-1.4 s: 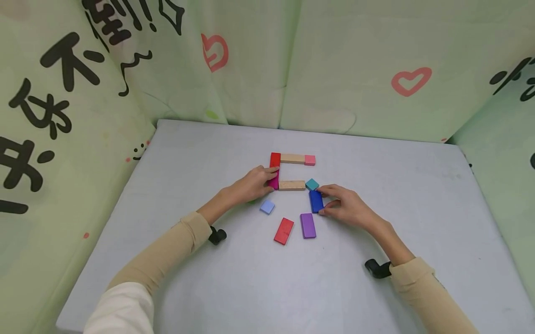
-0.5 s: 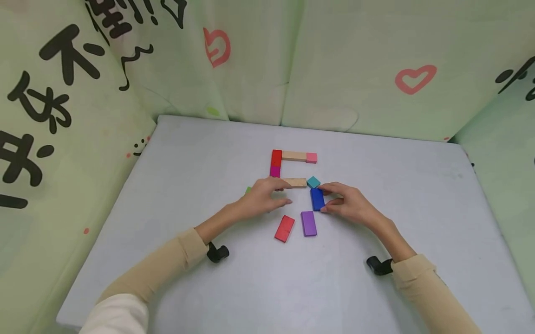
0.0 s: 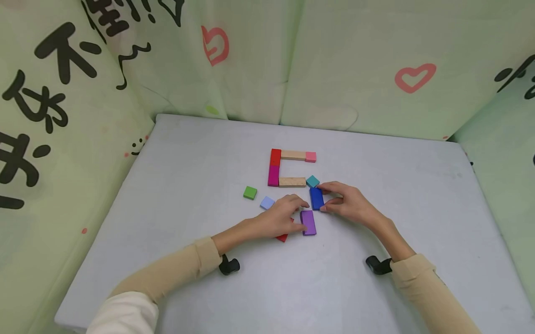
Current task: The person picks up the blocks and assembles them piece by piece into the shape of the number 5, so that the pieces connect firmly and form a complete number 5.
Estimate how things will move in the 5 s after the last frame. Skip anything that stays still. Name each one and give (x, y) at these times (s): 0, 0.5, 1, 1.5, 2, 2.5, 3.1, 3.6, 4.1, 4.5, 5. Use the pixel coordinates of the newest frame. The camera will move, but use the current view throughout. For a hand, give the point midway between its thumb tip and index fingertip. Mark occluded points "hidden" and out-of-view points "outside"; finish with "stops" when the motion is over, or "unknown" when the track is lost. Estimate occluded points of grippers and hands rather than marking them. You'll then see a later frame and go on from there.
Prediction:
left hand: (314, 217) (316, 223) (315, 223) (315, 224) (314, 223) (317, 220) (318, 218) (312, 220) (294, 227) (289, 227) (289, 222)

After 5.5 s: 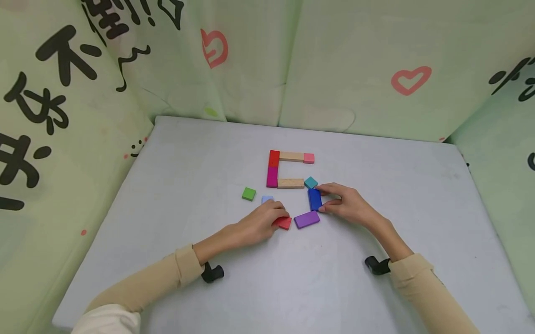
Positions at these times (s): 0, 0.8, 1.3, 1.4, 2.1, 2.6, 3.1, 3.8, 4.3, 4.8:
light blue square block: (267, 201) (267, 201) (267, 201) (267, 201) (267, 201) (265, 203) (266, 210) (265, 215) stops
left hand: (292, 221) (294, 222) (286, 212) (285, 210) (278, 201) (276, 204) (275, 211) (274, 216) stops

